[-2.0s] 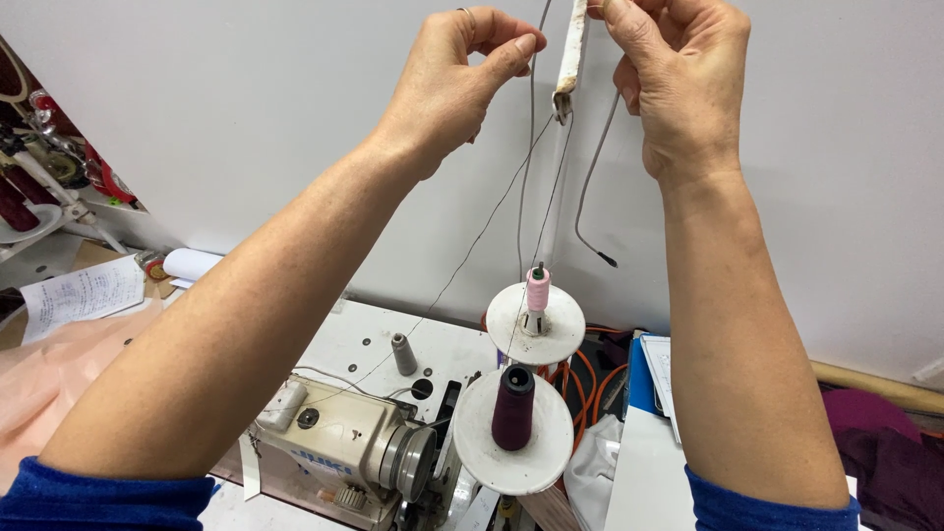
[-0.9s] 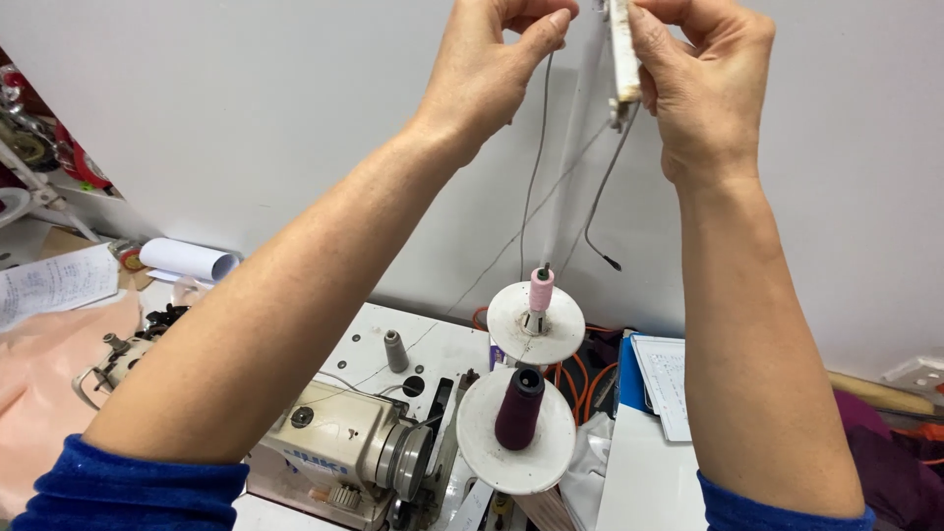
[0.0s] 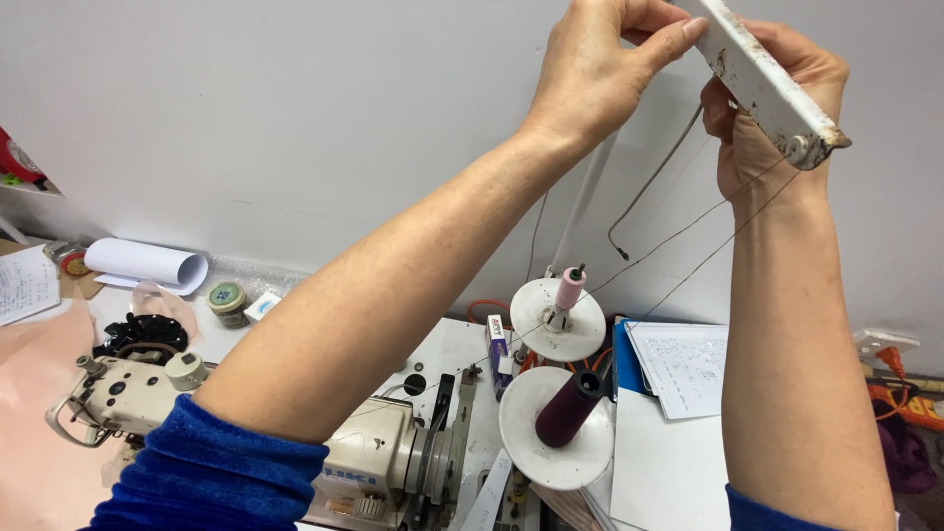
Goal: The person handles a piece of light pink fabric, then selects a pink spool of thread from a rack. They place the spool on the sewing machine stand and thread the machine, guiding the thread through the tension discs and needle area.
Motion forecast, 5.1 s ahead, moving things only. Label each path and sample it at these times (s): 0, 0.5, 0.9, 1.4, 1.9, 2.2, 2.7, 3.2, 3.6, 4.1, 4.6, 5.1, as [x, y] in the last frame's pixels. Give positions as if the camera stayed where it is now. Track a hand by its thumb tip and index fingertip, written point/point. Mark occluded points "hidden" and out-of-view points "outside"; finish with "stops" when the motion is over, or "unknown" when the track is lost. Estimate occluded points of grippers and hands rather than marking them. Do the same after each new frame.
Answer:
light pink thread: [702, 24] [624, 53] [317, 238] [139, 370] [139, 349] [142, 355] [140, 351] [172, 329] [176, 325] [174, 320] [171, 325] [159, 334]
dark maroon thread: [649, 254] [649, 254] [649, 254] hidden hidden hidden hidden hidden [103, 430] [82, 435] [63, 444] [88, 416]
left hand: [699, 25]/[691, 33] [582, 67]/[572, 83] [271, 276]/[268, 282] [110, 372]/[102, 382] [119, 349]/[119, 359] [127, 353]/[129, 362] [129, 354]/[127, 356] [144, 334]/[141, 343] [154, 321]/[151, 331] [157, 316]/[153, 326] [142, 324]/[141, 332] [137, 332]/[135, 338]
right hand: [726, 53]/[710, 26] [722, 81]/[725, 43] [628, 290]/[628, 255] [171, 461]/[164, 446] [141, 443]/[146, 404] [133, 435]/[142, 410] [136, 443]/[140, 414] [138, 424]/[128, 410] [134, 420]/[132, 420] [111, 432]/[115, 435] [78, 425]/[92, 429] [93, 389]/[116, 388]

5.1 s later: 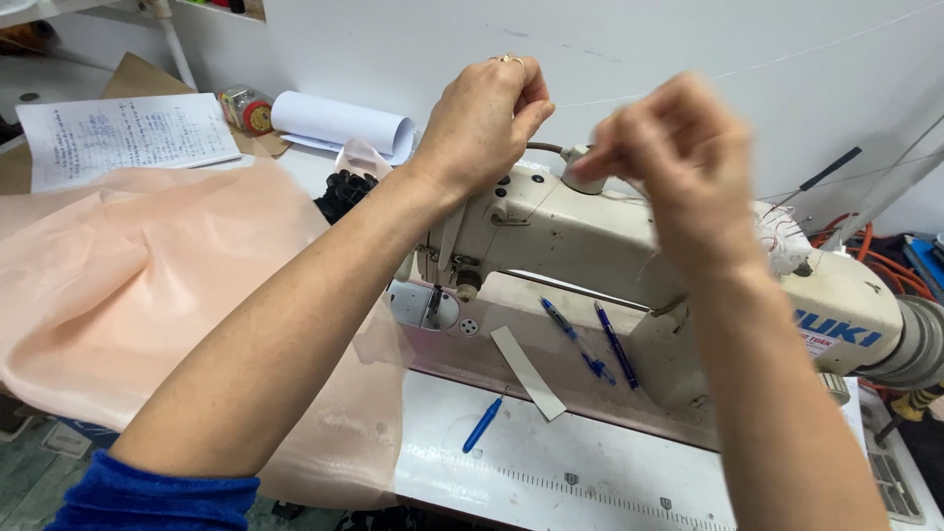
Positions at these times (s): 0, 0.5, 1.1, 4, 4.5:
light pink thread: [593, 102] [627, 126] [618, 123] [656, 167] [670, 176]
dark maroon thread: [583, 170] [618, 215] [536, 251] hidden hidden
left hand: [547, 102]/[539, 115] [570, 131]/[555, 141] [554, 134]/[545, 143] [568, 212]/[555, 220] [569, 217]/[559, 225]
right hand: [625, 112]/[633, 127] outside [570, 258]/[576, 243] unknown

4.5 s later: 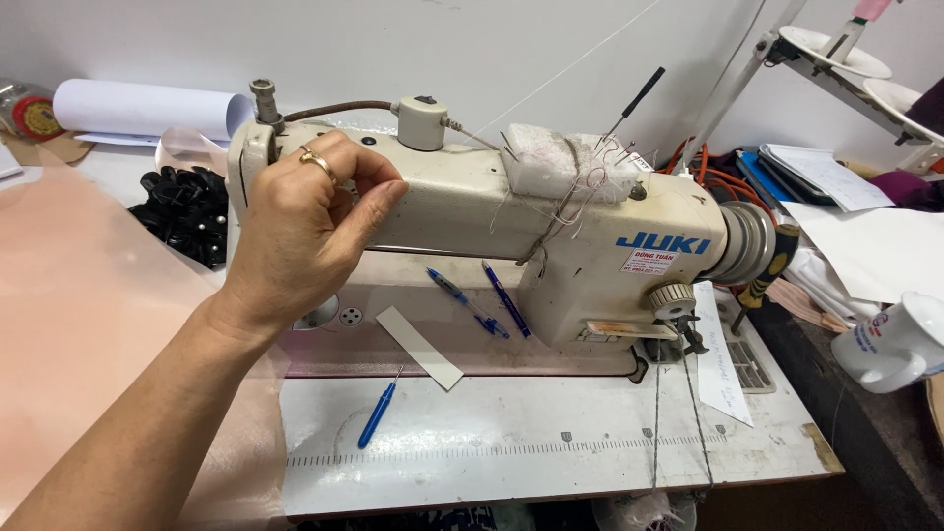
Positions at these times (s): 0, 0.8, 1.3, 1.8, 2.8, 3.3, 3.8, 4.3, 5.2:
light pink thread: [494, 121] [408, 194] [389, 229] [372, 176] [378, 198] [376, 197] [378, 197] [373, 196] [351, 240]
left hand: [399, 182]/[390, 194] [400, 201]/[398, 212] [386, 231]/[388, 241] [373, 224]/[384, 208] [383, 216]/[388, 210] [380, 217]/[386, 207] [382, 218]/[387, 208] [382, 217]/[387, 210] [347, 244]/[358, 241]

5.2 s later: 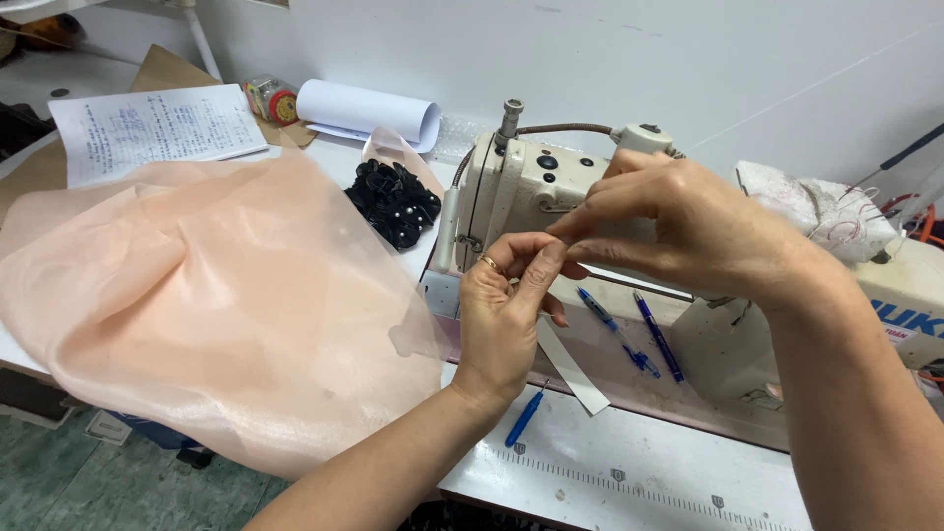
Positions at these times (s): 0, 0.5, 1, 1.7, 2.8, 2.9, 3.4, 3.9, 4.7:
light pink thread: [563, 246] [562, 194] [549, 206] [538, 226] [572, 341] [545, 317] [498, 303] [494, 304] [651, 280]
left hand: [558, 249]/[564, 248] [539, 225]/[553, 226] [537, 213]/[548, 223] [527, 235]/[533, 251] [561, 267]/[544, 278] [520, 214]/[515, 227] [526, 192]/[512, 234] [526, 196]/[507, 224] [618, 237]/[570, 260]
right hand: [570, 265]/[543, 249] [569, 189]/[573, 193] [556, 199]/[559, 199] [560, 219]/[541, 208] [592, 475]/[601, 494] [543, 417]/[556, 426] [492, 348]/[489, 359] [487, 350]/[480, 363] [761, 270]/[769, 278]

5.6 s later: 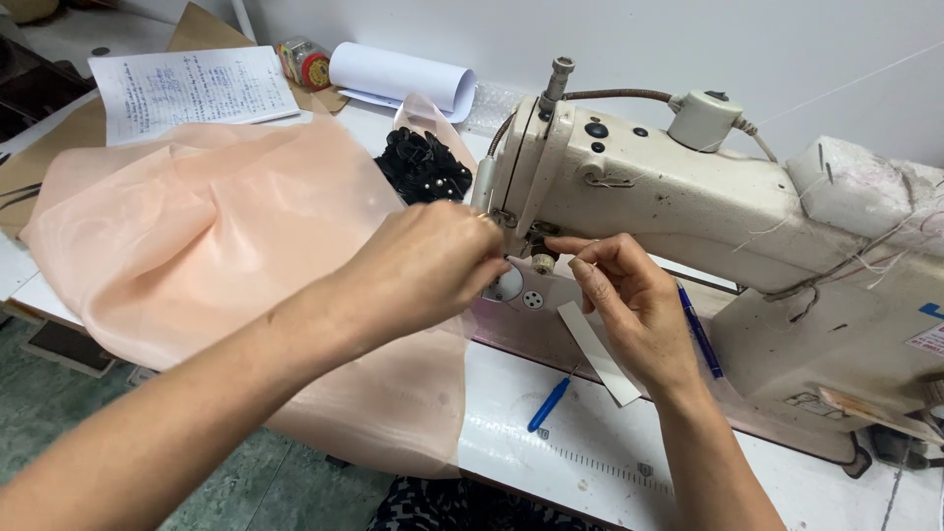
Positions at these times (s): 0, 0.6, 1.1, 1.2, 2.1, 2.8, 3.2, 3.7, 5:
light pink thread: [543, 261] [543, 278] [566, 210] [584, 204] [555, 193] [548, 265] [548, 264] [550, 279] [555, 216]
left hand: [499, 260]/[487, 271] [520, 293]/[519, 275] [501, 238]/[499, 235] [512, 243]/[515, 239] [525, 235]/[508, 244] [524, 252]/[527, 252] [529, 248]/[544, 244] [557, 297]/[554, 264] [486, 188]/[481, 188]
right hand: [576, 263]/[579, 275] [582, 271]/[571, 274] [699, 176]/[700, 177] [747, 159]/[747, 166] [678, 143]/[681, 138] [572, 285]/[574, 292] [557, 285]/[566, 293] [560, 286]/[564, 297] [568, 220]/[577, 215]

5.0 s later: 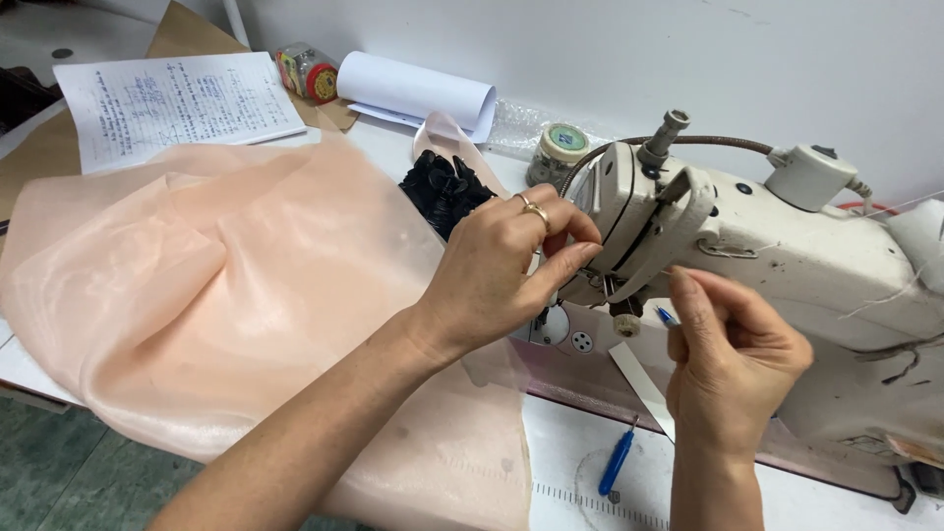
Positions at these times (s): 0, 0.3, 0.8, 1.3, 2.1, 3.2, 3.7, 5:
light pink thread: [656, 271] [698, 238] [685, 228] [674, 232] [674, 232] [614, 390] [568, 401] [584, 359]
left hand: [594, 247]/[587, 246] [615, 221]/[609, 218] [626, 224]/[635, 209] [633, 231]/[640, 216] [666, 226]/[646, 213] [613, 522]/[596, 520] [547, 337]/[564, 338] [571, 298]/[570, 313]
right hand: [675, 277]/[682, 271] [712, 236]/[719, 242] [695, 230]/[700, 239] [698, 234]/[702, 237] [683, 225]/[690, 228] [627, 416]/[615, 405] [582, 481]/[554, 473] [606, 421]/[607, 425]

